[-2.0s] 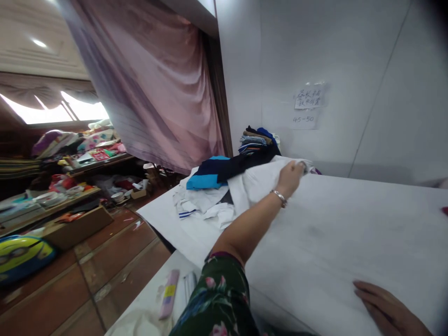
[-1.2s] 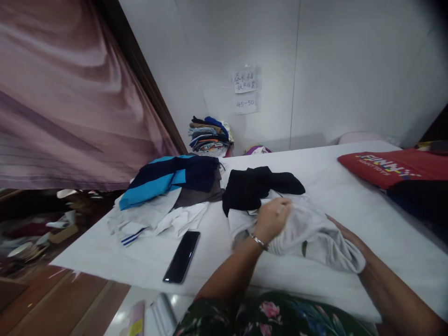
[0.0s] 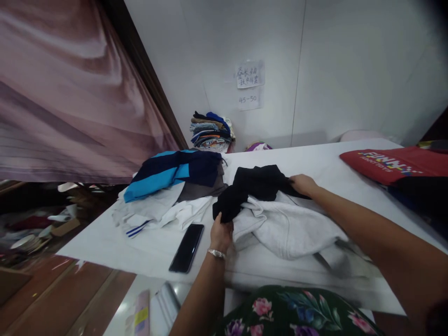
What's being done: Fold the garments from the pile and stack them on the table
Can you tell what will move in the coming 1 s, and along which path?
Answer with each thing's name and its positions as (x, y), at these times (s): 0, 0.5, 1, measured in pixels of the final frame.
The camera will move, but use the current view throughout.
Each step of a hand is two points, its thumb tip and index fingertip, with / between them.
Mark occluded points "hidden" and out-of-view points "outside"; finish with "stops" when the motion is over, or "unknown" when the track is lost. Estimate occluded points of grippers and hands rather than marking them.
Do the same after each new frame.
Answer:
left hand: (222, 212)/(225, 210) (212, 211)/(214, 207) (213, 208)/(214, 203)
right hand: (289, 181)/(286, 175) (384, 206)/(390, 205) (285, 193)/(282, 181)

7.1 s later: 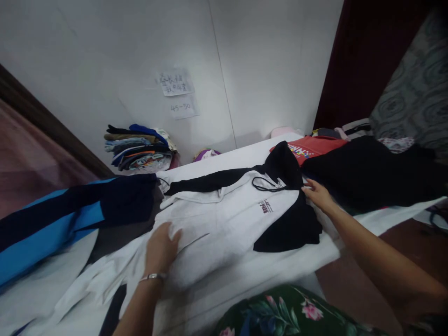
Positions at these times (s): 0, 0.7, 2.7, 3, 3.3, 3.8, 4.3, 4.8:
white hoodie with black sleeves and hood: (234, 215) (234, 214) (235, 214) (233, 215) (233, 216) (233, 215) (226, 212) (226, 214)
left hand: (180, 231)/(175, 225) (225, 245)/(222, 232) (224, 244)/(222, 232) (228, 274)/(225, 250) (216, 277)/(219, 258) (202, 267)/(211, 251) (195, 243)/(194, 240) (185, 286)/(184, 265)
right hand: (301, 187)/(303, 180) (295, 175)/(295, 169) unknown

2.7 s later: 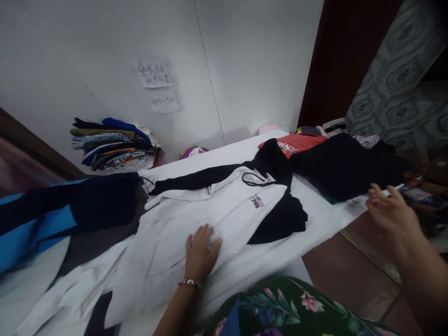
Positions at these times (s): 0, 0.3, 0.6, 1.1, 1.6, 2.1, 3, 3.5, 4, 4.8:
white hoodie with black sleeves and hood: (225, 211) (224, 211) (224, 213) (224, 211) (217, 208) (217, 211) (224, 216) (223, 219) (223, 217) (226, 221)
left hand: (216, 241)/(213, 229) (221, 270)/(217, 247) (208, 274)/(211, 255) (194, 266)/(202, 250) (185, 242)/(183, 240) (176, 288)/(174, 266) (125, 323)/(134, 297) (128, 302)/(108, 300) outside/(108, 294) (113, 316)/(101, 292)

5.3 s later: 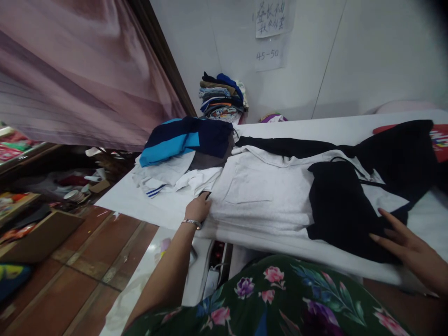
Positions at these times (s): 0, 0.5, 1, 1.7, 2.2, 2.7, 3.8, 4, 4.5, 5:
left hand: (210, 201)/(209, 194) (229, 177)/(223, 175) (229, 168)/(227, 169) (267, 235)/(270, 214) (236, 219)/(245, 218) (235, 232)/(240, 232) unknown
right hand: (369, 231)/(377, 210) (352, 199)/(362, 185) (360, 196)/(371, 181) (382, 174)/(385, 162) (364, 224)/(368, 205) (381, 242)/(379, 224) (347, 200)/(340, 188) (367, 190)/(371, 179) (406, 169)/(414, 165) (426, 174)/(430, 171)

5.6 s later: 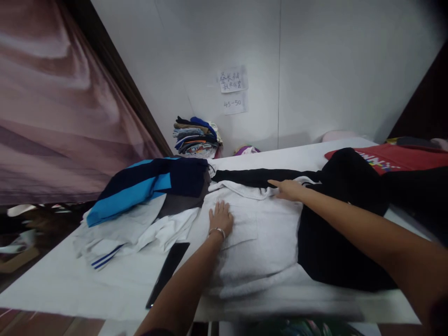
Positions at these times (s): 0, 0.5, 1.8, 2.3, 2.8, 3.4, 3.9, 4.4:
white hoodie with black sleeves and hood: (280, 226) (277, 224) (277, 217) (277, 220) (275, 224) (278, 217) (278, 214) (281, 219)
right hand: (277, 197)/(270, 183) (259, 161)/(262, 155) (254, 206)/(253, 199) (254, 206)/(253, 198) (254, 204)/(253, 197) (288, 207)/(293, 199) (290, 209)/(292, 200) (292, 268)/(283, 261)

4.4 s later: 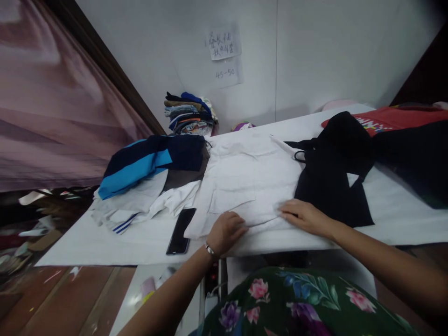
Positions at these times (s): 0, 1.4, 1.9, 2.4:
left hand: (247, 229)/(245, 223) (237, 252)/(233, 255) (247, 196)/(241, 185) (230, 190)/(223, 181)
right hand: (283, 217)/(276, 214) (288, 250)/(286, 254) (264, 204)/(258, 193) (268, 208)/(264, 194)

